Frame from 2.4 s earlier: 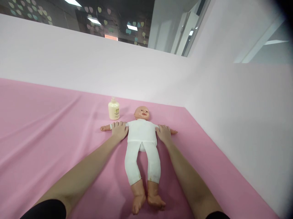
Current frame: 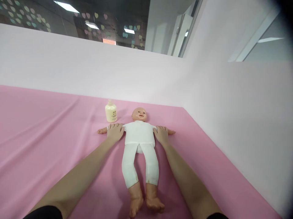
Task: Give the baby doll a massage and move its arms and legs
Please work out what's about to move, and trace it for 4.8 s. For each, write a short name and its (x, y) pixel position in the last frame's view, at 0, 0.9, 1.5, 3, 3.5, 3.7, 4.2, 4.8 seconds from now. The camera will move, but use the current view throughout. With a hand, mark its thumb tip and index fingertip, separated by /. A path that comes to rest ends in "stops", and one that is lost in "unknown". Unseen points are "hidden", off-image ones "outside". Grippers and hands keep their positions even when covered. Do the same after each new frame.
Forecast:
left hand: (123, 127)/(122, 126) (135, 134)/(137, 127) (121, 127)/(122, 125) (117, 123)/(111, 119) (129, 129)/(135, 121) (129, 128)/(132, 120) (125, 122)/(114, 114) (129, 126)/(129, 117)
right hand: (155, 129)/(156, 129) (143, 134)/(142, 125) (157, 128)/(155, 127) (164, 126)/(173, 122) (155, 131)/(149, 123) (155, 129)/(153, 121) (161, 125)/(171, 118) (156, 127)/(156, 119)

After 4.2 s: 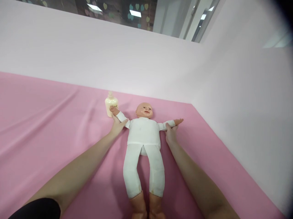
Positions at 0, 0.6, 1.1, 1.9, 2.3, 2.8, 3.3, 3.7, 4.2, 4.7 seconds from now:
left hand: (127, 119)/(115, 109) (131, 123)/(132, 113) unknown
right hand: (168, 124)/(179, 117) (161, 127)/(162, 117) (165, 123)/(174, 115) (170, 122)/(177, 117) (155, 128)/(155, 120) (169, 123)/(176, 119) (160, 129)/(155, 121) (164, 126)/(171, 118) (162, 127)/(163, 117) (163, 126)/(167, 117)

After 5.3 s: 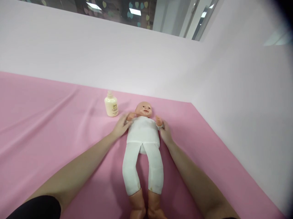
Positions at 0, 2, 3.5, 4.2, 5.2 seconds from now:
left hand: (131, 121)/(131, 114) (118, 114)/(113, 108) (133, 123)/(136, 117) (116, 113)/(114, 107) (116, 114)/(111, 108)
right hand: (160, 127)/(158, 118) (165, 125)/(172, 116) (158, 127)/(155, 119) (169, 122)/(175, 115) (171, 124)/(178, 119)

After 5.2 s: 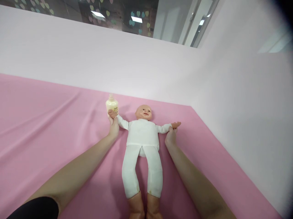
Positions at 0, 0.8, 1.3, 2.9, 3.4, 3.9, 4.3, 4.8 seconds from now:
left hand: (116, 116)/(112, 111) (132, 123)/(131, 115) (120, 117)/(116, 114) (131, 126)/(135, 119) (120, 117)/(118, 113) (125, 119)/(121, 110) (133, 126)/(135, 118) (120, 117)/(116, 112)
right hand: (170, 127)/(178, 123) (160, 126)/(166, 117) (168, 126)/(175, 121) (159, 130)/(155, 121) (166, 126)/(172, 120) (164, 126)/(167, 119) (159, 131)/(155, 123) (166, 127)/(172, 122)

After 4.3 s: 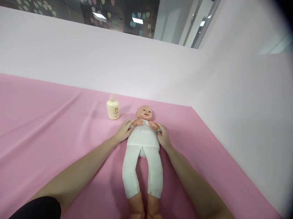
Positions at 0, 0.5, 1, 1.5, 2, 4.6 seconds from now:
left hand: (134, 127)/(136, 119) (120, 118)/(116, 113) (129, 122)/(127, 113) (126, 120)/(122, 112) (122, 118)/(118, 112) (120, 118)/(118, 113)
right hand: (159, 132)/(155, 123) (167, 128)/(173, 123) (161, 129)/(162, 120) (164, 129)/(169, 120) (165, 127)/(172, 120) unknown

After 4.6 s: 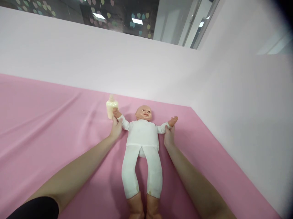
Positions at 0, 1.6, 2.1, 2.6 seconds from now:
left hand: (120, 118)/(117, 113) (132, 125)/(132, 117) (125, 120)/(118, 112) (114, 117)/(110, 115)

